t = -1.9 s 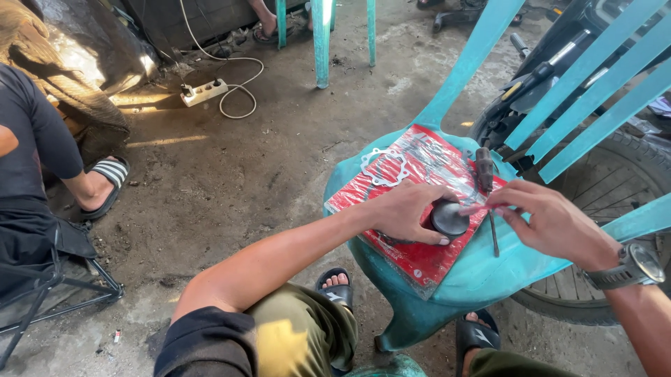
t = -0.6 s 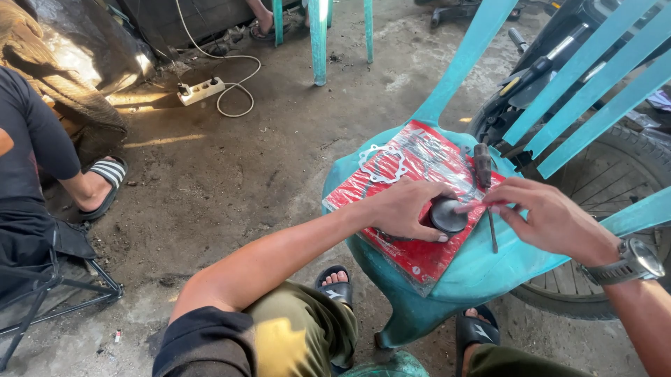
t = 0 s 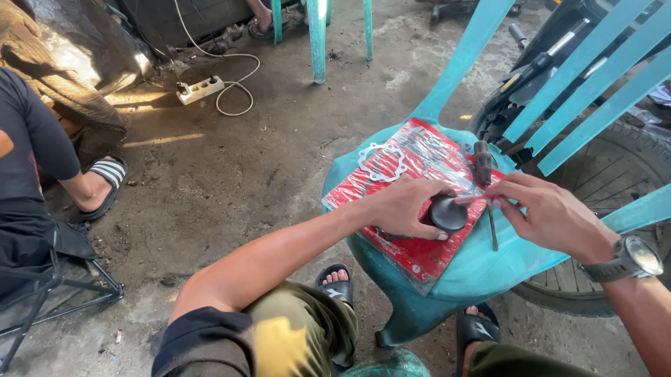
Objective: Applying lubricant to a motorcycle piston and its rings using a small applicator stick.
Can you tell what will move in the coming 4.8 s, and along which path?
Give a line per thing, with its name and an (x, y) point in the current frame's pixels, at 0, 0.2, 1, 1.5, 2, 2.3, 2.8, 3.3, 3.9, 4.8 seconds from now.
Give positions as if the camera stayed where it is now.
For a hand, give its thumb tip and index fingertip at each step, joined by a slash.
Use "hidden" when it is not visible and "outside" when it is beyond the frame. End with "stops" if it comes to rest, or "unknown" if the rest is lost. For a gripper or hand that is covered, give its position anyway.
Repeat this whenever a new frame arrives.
pink toothbrush: (481, 197) (489, 188) (491, 189) (485, 195) (483, 195) (481, 194) (486, 193) (583, 138) (624, 120) (631, 123)
left hand: (444, 240)/(454, 195) (445, 240)/(458, 197) (480, 255)/(495, 172) (603, 315)/(644, 259) (613, 292)/(641, 281) (641, 295)/(652, 265) outside/(648, 248) outside/(663, 241) (601, 244)/(612, 233) (587, 233)/(603, 227)
right hand: (494, 208)/(479, 199) (507, 196)/(493, 186) (494, 202)/(486, 194) (488, 201)/(489, 202) (483, 204)/(483, 201) (479, 205)/(480, 200) (482, 199)/(478, 193) (589, 132)/(581, 128) (651, 113)/(644, 107) (664, 113)/(656, 106)

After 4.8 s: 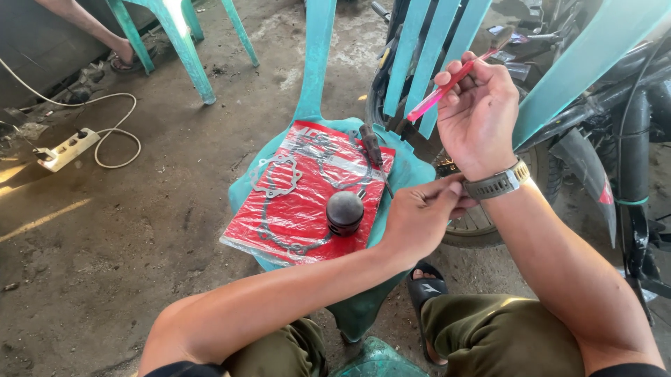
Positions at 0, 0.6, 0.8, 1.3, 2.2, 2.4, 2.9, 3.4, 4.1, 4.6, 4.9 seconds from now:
pink toothbrush: (454, 80) (427, 84) (423, 93) (419, 116) (386, 151) (375, 183) (373, 178) (375, 175) (375, 189) (379, 174) (379, 176)
left hand: (456, 186)/(468, 174) (499, 206)/(491, 199) (472, 192)/(494, 180) (382, 219)/(384, 214) (316, 166)/(329, 126) (327, 176)/(336, 137) (347, 236)/(339, 184) (318, 169)/(307, 181) (335, 196)/(341, 183) (337, 195)/(345, 186) (336, 195)/(348, 184)
right hand: (474, 64)/(466, 60) (436, 84)/(425, 82) (421, 98)/(411, 94) (410, 119)/(397, 119) (393, 148)/(389, 148) (383, 179)/(372, 180) (387, 178)/(379, 182) (387, 180)/(379, 184) (388, 182)/(378, 187) (384, 180)/(379, 181) (383, 181)/(381, 183)

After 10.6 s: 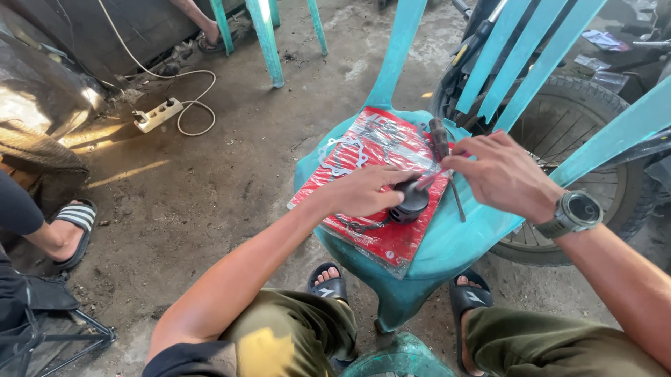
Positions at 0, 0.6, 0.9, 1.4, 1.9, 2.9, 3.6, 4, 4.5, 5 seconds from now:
pink toothbrush: (442, 168) (445, 165) (446, 166) (442, 166) (439, 172) (449, 163) (446, 171) (440, 183) (446, 170) (446, 171)
left hand: (401, 190)/(419, 173) (404, 218)/(418, 178) (409, 223)/(418, 178) (408, 221)/(416, 179) (419, 223)/(412, 182) (410, 222)/(413, 180) stops
right hand: (465, 167)/(446, 167) (464, 166)/(448, 169) (462, 165)/(445, 169) (459, 169)/(442, 173) (459, 168)/(442, 174) (463, 167)/(444, 170) (463, 171)/(441, 176) stops

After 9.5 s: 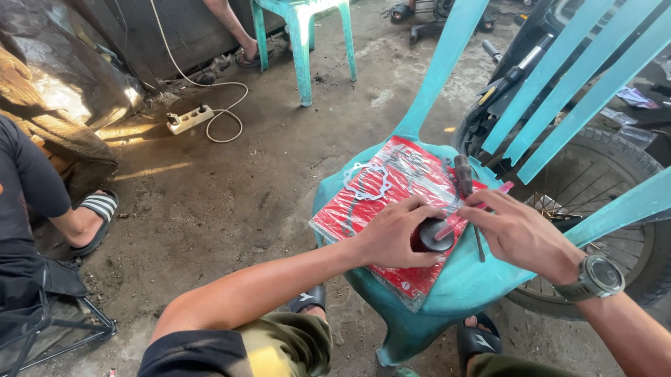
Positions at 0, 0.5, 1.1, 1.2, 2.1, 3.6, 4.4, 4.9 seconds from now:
pink toothbrush: (471, 212) (475, 205) (473, 208) (463, 218) (465, 216) (472, 210) (469, 225) (480, 210)
metal motorcycle piston: (434, 236) (434, 236) (435, 234) (434, 235) (435, 234) (436, 238) (431, 236) (444, 224)
left hand: (441, 259)/(444, 214) (440, 261)/(444, 215) (438, 258)/(443, 214) (438, 259)/(444, 214) (436, 259)/(444, 217) (435, 260)/(443, 217) (436, 255)/(445, 211) (440, 228)/(454, 192)
right hand: (482, 217)/(459, 212) (482, 215)/(461, 211) (481, 216)/(460, 209) (476, 220)/(457, 214) (485, 218)/(461, 221) (492, 216)/(463, 220) (479, 226)/(464, 220) (492, 213)/(476, 203)

